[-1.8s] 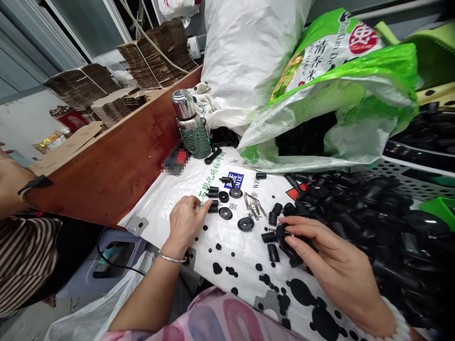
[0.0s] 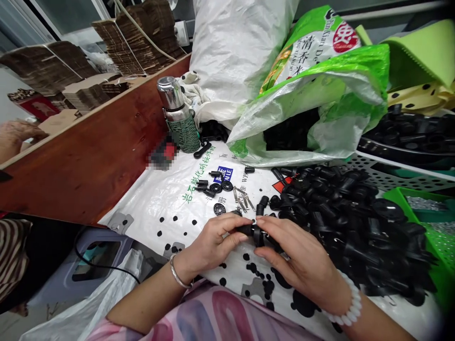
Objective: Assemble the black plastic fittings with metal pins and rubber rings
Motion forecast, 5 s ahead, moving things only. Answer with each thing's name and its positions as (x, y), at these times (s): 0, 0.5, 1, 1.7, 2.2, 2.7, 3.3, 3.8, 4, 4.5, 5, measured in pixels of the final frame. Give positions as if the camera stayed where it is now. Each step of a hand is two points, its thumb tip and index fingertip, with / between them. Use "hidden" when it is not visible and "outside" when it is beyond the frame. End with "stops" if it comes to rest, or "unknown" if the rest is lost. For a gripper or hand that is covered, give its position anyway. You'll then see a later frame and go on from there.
black plastic round disc: (236, 214) (236, 214) (236, 214) (236, 214) (236, 214) (236, 214) (236, 214) (236, 214) (236, 214) (236, 215) (247, 222)
metal pin: hidden hidden hidden hidden hidden hidden (239, 196) (239, 209) (245, 222) (261, 218) (272, 220)
left hand: (246, 235)/(255, 222) (242, 240)/(252, 235) (244, 235)/(253, 227) (250, 240)/(259, 231) (248, 234)/(257, 221) (234, 212)/(237, 198) (217, 211)/(218, 199) (247, 223)/(253, 226) (242, 228)/(249, 229) (243, 222)/(246, 207) (245, 221)/(256, 216)
right hand: (260, 248)/(255, 226) (259, 251)/(246, 226) (252, 247)/(248, 211) (259, 241)/(258, 227) (252, 233)/(251, 220) unknown

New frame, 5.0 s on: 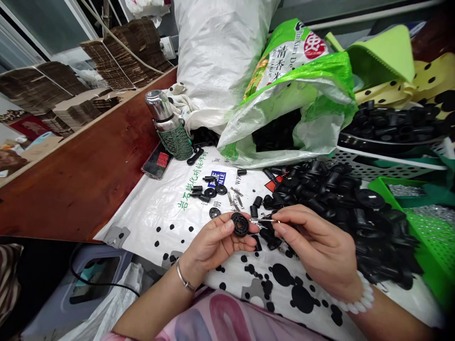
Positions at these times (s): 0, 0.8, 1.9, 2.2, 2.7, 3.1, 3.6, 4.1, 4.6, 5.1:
black plastic round disc: (240, 224) (242, 232) (252, 239) (251, 241) (249, 245) (251, 240) (252, 237) stops
metal pin: (262, 220) (254, 232) hidden hidden hidden hidden hidden hidden hidden hidden
left hand: (237, 223)/(248, 217) (256, 243)/(248, 218) (263, 262)/(261, 226) (258, 257)/(261, 235) (256, 259)/(261, 241) (258, 253)/(262, 237) (245, 245)/(257, 226) (248, 237)/(254, 239) (250, 238)/(257, 242) (252, 238)/(260, 240)
right hand: (278, 225)/(274, 220) (265, 237)/(257, 234) (263, 243)/(256, 242) (263, 245)/(254, 245) (259, 247)/(250, 249) (259, 241)/(252, 247) (260, 241)/(252, 241) (256, 245)/(253, 231) (254, 250)/(252, 227) (265, 239)/(258, 235)

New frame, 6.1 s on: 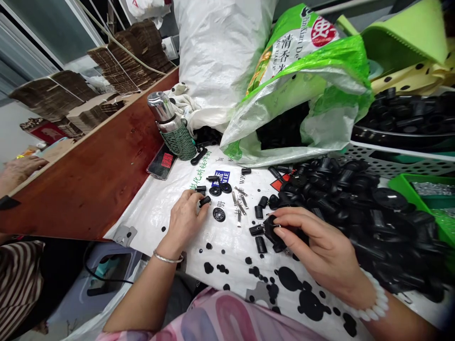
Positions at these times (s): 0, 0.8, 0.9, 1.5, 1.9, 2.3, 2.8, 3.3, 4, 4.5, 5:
black plastic round disc: (272, 227) (270, 232) (269, 232) (260, 237) (262, 241) (271, 237) (275, 231) (275, 239) (276, 244) (278, 243) (270, 234)
black plastic cylinder fitting: (204, 201) (248, 228) (247, 229) (250, 234) (251, 237) (260, 237) (264, 235) (263, 236) (263, 239) (265, 240) (259, 234)
left hand: (207, 203)/(205, 198) (253, 234)/(253, 224) (253, 234)/(254, 223) (256, 240)/(265, 230) (256, 241)/(259, 241) (262, 242)/(268, 237) (275, 245)/(272, 243) (271, 246)/(271, 242) (274, 251)/(273, 249) (276, 252)/(276, 238) (261, 238)/(266, 227)
right hand: (280, 230)/(276, 225) (280, 237)/(275, 231) (278, 237)/(273, 232) (271, 244)/(262, 234) (265, 252)/(255, 227) (262, 246)/(278, 244) (277, 244)/(277, 222) (271, 247)/(264, 222) (278, 251)/(263, 227) (282, 254)/(267, 223) (269, 243)/(264, 219)

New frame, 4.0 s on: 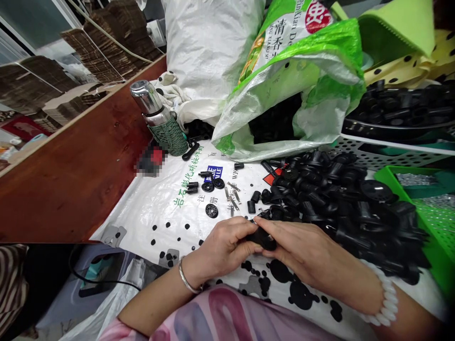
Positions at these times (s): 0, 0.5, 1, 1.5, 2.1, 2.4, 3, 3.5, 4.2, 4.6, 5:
black plastic round disc: (267, 240) (269, 239) (261, 229) (257, 228) (251, 232) (251, 230) (250, 232) (254, 228) (253, 227) (252, 231) (254, 233)
black plastic cylinder fitting: (255, 236) (256, 237) (251, 230) (245, 230) (242, 235) (241, 233) (241, 233) (243, 230) (244, 231) (243, 233) (243, 235)
left hand: (265, 246)/(264, 244) (267, 248)/(268, 234) (252, 234)/(258, 223) (250, 236)/(253, 222) (247, 241)/(252, 232) (246, 239)/(250, 230) (249, 241)/(250, 234) (251, 239)/(253, 226) (251, 239)/(252, 227) (248, 242)/(249, 229) (256, 249)/(253, 241)
right hand: (269, 246)/(254, 223) (273, 249)/(259, 219) (260, 240)/(255, 214) (252, 238)/(261, 228) (250, 245)/(250, 224) (251, 243)/(248, 227) (253, 244)/(245, 221) (258, 231)/(260, 225) (259, 232)/(255, 233) (261, 236)/(252, 232) (268, 237)/(250, 224)

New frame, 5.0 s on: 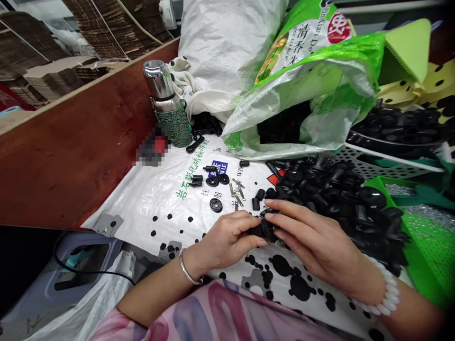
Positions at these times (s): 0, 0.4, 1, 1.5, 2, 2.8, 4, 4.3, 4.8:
black plastic round disc: (267, 227) (266, 226) (265, 229) (273, 228) (274, 230) (279, 230) (282, 228) (287, 225) (287, 242)
black plastic cylinder fitting: (256, 229) (254, 227) (254, 230) (260, 227) (261, 228) (265, 230) (268, 228) (272, 225) (268, 239)
left hand: (270, 243)/(264, 236) (267, 238)/(263, 231) (266, 239)/(263, 240) (262, 230)/(264, 223) (266, 237)/(264, 226) (269, 239)/(267, 231) (267, 235)/(277, 228) (272, 233)/(279, 225) (276, 245)/(270, 240)
right hand: (282, 232)/(266, 218) (277, 231)/(273, 228) (277, 230)/(267, 227) (287, 229)/(279, 226) (285, 232)/(278, 226) (290, 232)/(283, 229) (285, 230)/(278, 234) (289, 228)/(280, 225) (293, 255)/(278, 235)

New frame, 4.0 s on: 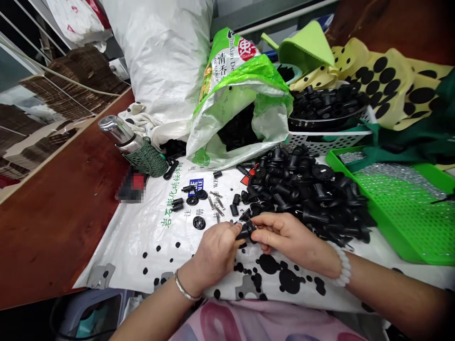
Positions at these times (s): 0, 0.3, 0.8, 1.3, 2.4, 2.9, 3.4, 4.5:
black plastic round disc: (250, 230) (251, 226) (248, 244) (244, 225) (254, 265) (280, 267) (283, 257) (258, 296)
black plastic cylinder fitting: (242, 233) (243, 229) (238, 245) (234, 229) (217, 245) stops
metal pin: hidden hidden hidden hidden (243, 266) (269, 266) (272, 256) hidden
left hand: (240, 241)/(245, 231) (241, 238)/(245, 228) (240, 249)/(241, 245) (235, 235)/(234, 225) (241, 272)/(244, 256) (268, 269)/(264, 261) (263, 259)/(262, 252) (254, 304)/(251, 286)
right hand: (250, 232)/(249, 236) (250, 229)/(248, 228) (249, 256)/(238, 240) (244, 230)/(241, 217) (254, 272)/(244, 250) (289, 267)/(273, 252) (294, 258)/(284, 250) (259, 300)/(250, 290)

